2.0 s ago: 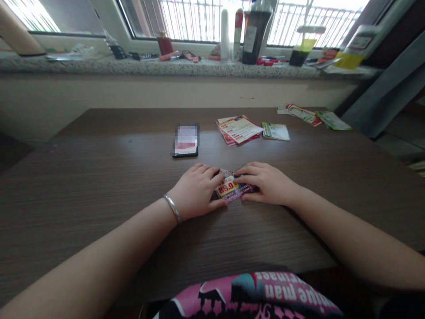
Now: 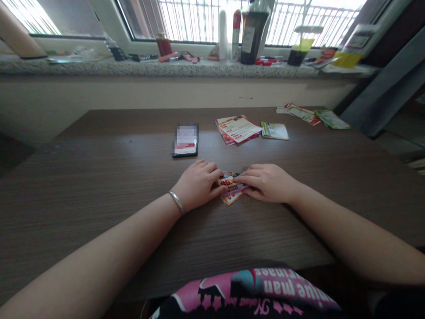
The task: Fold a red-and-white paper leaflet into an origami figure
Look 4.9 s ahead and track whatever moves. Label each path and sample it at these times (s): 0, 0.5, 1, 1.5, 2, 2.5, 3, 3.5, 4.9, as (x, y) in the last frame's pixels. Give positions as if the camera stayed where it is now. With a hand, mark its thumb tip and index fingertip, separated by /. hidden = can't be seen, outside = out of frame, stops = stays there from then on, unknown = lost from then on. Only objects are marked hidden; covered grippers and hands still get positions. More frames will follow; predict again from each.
red-and-white paper leaflet: (231, 187) (230, 184) (235, 174) (239, 174) (239, 179) (236, 179) (236, 179) (233, 177) (232, 183)
left hand: (227, 189)/(224, 177) (226, 194)/(224, 159) (225, 191)/(219, 152) (222, 189)/(238, 184) (222, 190)/(228, 189) (220, 181)/(223, 163) (218, 180)/(210, 175) (211, 178)/(208, 173) (211, 181)/(219, 175)
right hand: (244, 191)/(234, 182) (244, 180)/(243, 178) (253, 165)/(254, 167) (256, 166)/(259, 169) (249, 173)/(241, 172) (246, 178)/(241, 156) (245, 178)/(245, 157) (253, 167)/(254, 168) (257, 179)/(242, 178)

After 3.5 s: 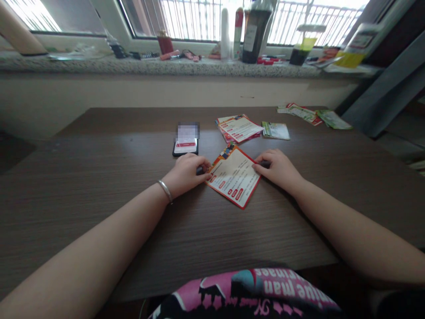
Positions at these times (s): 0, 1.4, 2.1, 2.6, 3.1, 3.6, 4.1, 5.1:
left hand: (211, 176)/(209, 171) (211, 179)/(220, 173) (221, 179)/(221, 172) (211, 177)/(204, 174) (206, 173)/(200, 173) (205, 171)/(199, 171) (207, 170)/(198, 171) (224, 201)/(228, 181)
right hand: (255, 165)/(255, 166) (258, 178)/(243, 177) (242, 183)/(236, 173) (256, 178)/(254, 176) (262, 175)/(257, 175) (259, 173)/(259, 174) (256, 171)/(260, 170) (252, 174)/(252, 177)

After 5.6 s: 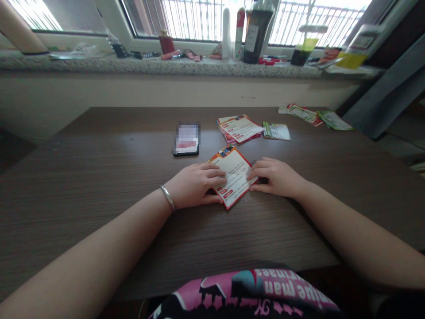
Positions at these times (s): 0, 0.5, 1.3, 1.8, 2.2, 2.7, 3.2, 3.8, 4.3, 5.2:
red-and-white paper leaflet: (230, 175) (230, 173) (230, 170) (228, 169) (228, 169) (229, 169) (228, 168) (226, 169) (225, 170) (228, 163)
left hand: (224, 200)/(227, 185) (223, 191)/(226, 184) (221, 205)/(224, 187) (228, 187)/(222, 189) (226, 183)/(220, 188) (225, 179)/(220, 184) (222, 178)/(217, 181) (218, 177)/(213, 179) (216, 177)/(212, 177) (221, 181)/(219, 180)
right hand: (250, 190)/(249, 183) (248, 192)/(243, 184) (245, 184)/(245, 185) (243, 185)/(238, 187) (242, 182)/(239, 184) (242, 178)/(241, 181) (241, 182)/(237, 181) (240, 181)/(234, 179) (239, 183)/(233, 178) (245, 177)/(236, 174)

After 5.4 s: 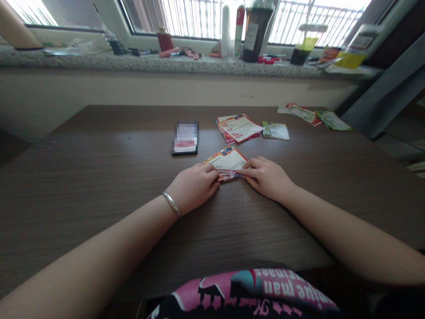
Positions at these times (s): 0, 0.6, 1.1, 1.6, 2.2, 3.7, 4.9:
left hand: (220, 182)/(218, 180) (221, 181)/(223, 175) (221, 181)/(223, 175) (223, 181)/(223, 175) (224, 186)/(228, 173) (229, 194)/(236, 180) (228, 194)/(235, 181)
right hand: (243, 176)/(235, 173) (241, 176)/(232, 173) (241, 175)/(232, 172) (246, 175)/(244, 176) (246, 177)/(244, 178) (244, 183)/(240, 180) (258, 174)/(260, 178)

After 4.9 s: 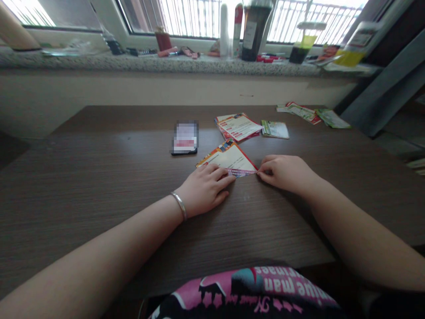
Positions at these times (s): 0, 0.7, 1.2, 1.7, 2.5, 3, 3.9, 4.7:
red-and-white paper leaflet: (228, 159) (228, 159) (228, 159) (229, 161) (230, 163) (232, 162) (237, 163) (234, 162)
left hand: (229, 193)/(236, 180) (229, 193)/(235, 180) (230, 192)/(237, 180) (222, 191)/(229, 183) (206, 188)/(214, 191) (216, 194)/(228, 182) (216, 187)/(224, 186) (212, 185)/(218, 183)
right hand: (259, 173)/(261, 176) (254, 168)/(252, 169) (244, 180)/(240, 182) (244, 183)/(245, 185) (247, 184)/(248, 186) (245, 185)/(243, 185) (247, 185)/(242, 185) (251, 183)/(246, 182)

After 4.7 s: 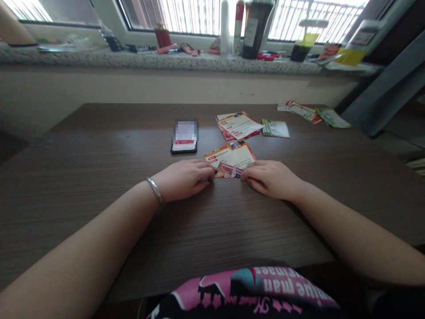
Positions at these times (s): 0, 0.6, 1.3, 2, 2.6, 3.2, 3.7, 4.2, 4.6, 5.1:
red-and-white paper leaflet: (232, 159) (229, 157) (230, 158) (231, 158) (235, 166) (228, 169) (226, 169) (233, 165) (240, 161) (240, 162)
left hand: (209, 183)/(215, 181) (216, 187)/(225, 173) (215, 185)/(225, 174) (214, 183)/(218, 176) (215, 181)/(219, 173) (214, 177)/(213, 164) (223, 191)/(227, 167) (223, 203)/(229, 170) (223, 194)/(230, 177) (222, 195)/(227, 177)
right hand: (249, 181)/(243, 181) (254, 175)/(244, 177) (264, 172)/(257, 177) (270, 170)/(264, 177) (257, 167)/(244, 164) (248, 176)/(238, 176) (243, 180)/(235, 181) (246, 180)/(241, 178) (244, 180)/(244, 177) (252, 179)/(251, 180)

